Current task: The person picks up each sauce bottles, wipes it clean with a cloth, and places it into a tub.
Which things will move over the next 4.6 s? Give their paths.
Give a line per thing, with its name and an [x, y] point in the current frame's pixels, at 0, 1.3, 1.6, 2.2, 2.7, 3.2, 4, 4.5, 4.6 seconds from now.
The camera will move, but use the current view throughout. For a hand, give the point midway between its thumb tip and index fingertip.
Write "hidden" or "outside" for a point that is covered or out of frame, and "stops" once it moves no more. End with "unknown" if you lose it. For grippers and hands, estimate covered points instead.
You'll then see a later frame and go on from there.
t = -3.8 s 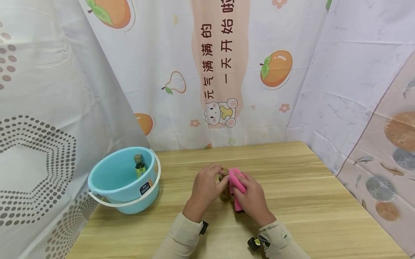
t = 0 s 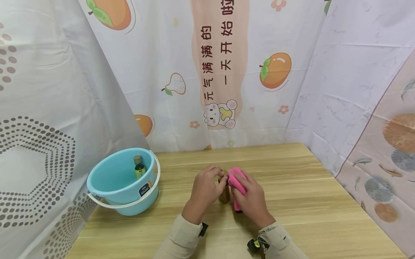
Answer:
pink sponge: [237, 185] [236, 195] [236, 194] [237, 188] [238, 181] [237, 184] [236, 192] stops
right hand: [232, 181] [231, 192] [231, 193] [231, 185] [232, 179] [231, 181] [230, 190] stops

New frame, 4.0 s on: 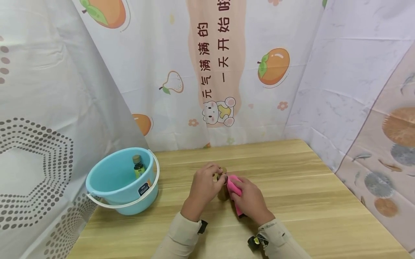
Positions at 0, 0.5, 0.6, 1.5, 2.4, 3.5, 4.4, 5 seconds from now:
pink sponge: [235, 190] [236, 193] [236, 192] [238, 180] [237, 191] [239, 182] [239, 184] [238, 193]
right hand: [230, 187] [230, 189] [230, 187] [232, 177] [232, 186] [233, 178] [232, 181] [233, 190]

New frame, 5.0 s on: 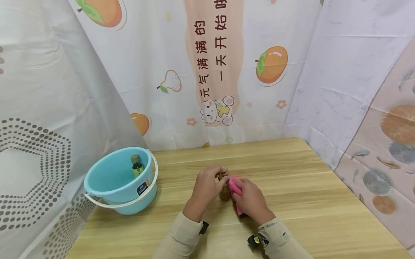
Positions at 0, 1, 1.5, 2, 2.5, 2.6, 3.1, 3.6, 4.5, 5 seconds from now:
brown sauce bottle with gold cap: [224, 187] [224, 186] [224, 185] [222, 185] [221, 185] [220, 184] [207, 173] [188, 162] [139, 149] [125, 150]
pink sponge: [237, 191] [237, 182] [237, 180] [235, 186] [234, 188] [234, 189] [233, 190] stops
left hand: [227, 177] [227, 176] [224, 172] [222, 174] [222, 174] [222, 173] [207, 159] [181, 143] [126, 126] [113, 125]
right hand: [231, 189] [231, 178] [231, 176] [230, 182] [228, 185] [229, 186] [228, 186] [226, 187] stops

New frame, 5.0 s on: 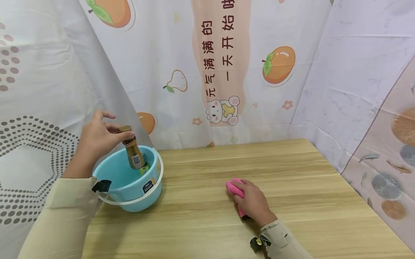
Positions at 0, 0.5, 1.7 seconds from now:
brown sauce bottle with gold cap: [132, 149] [129, 156] [132, 168]
left hand: [121, 123] [120, 133] [124, 152]

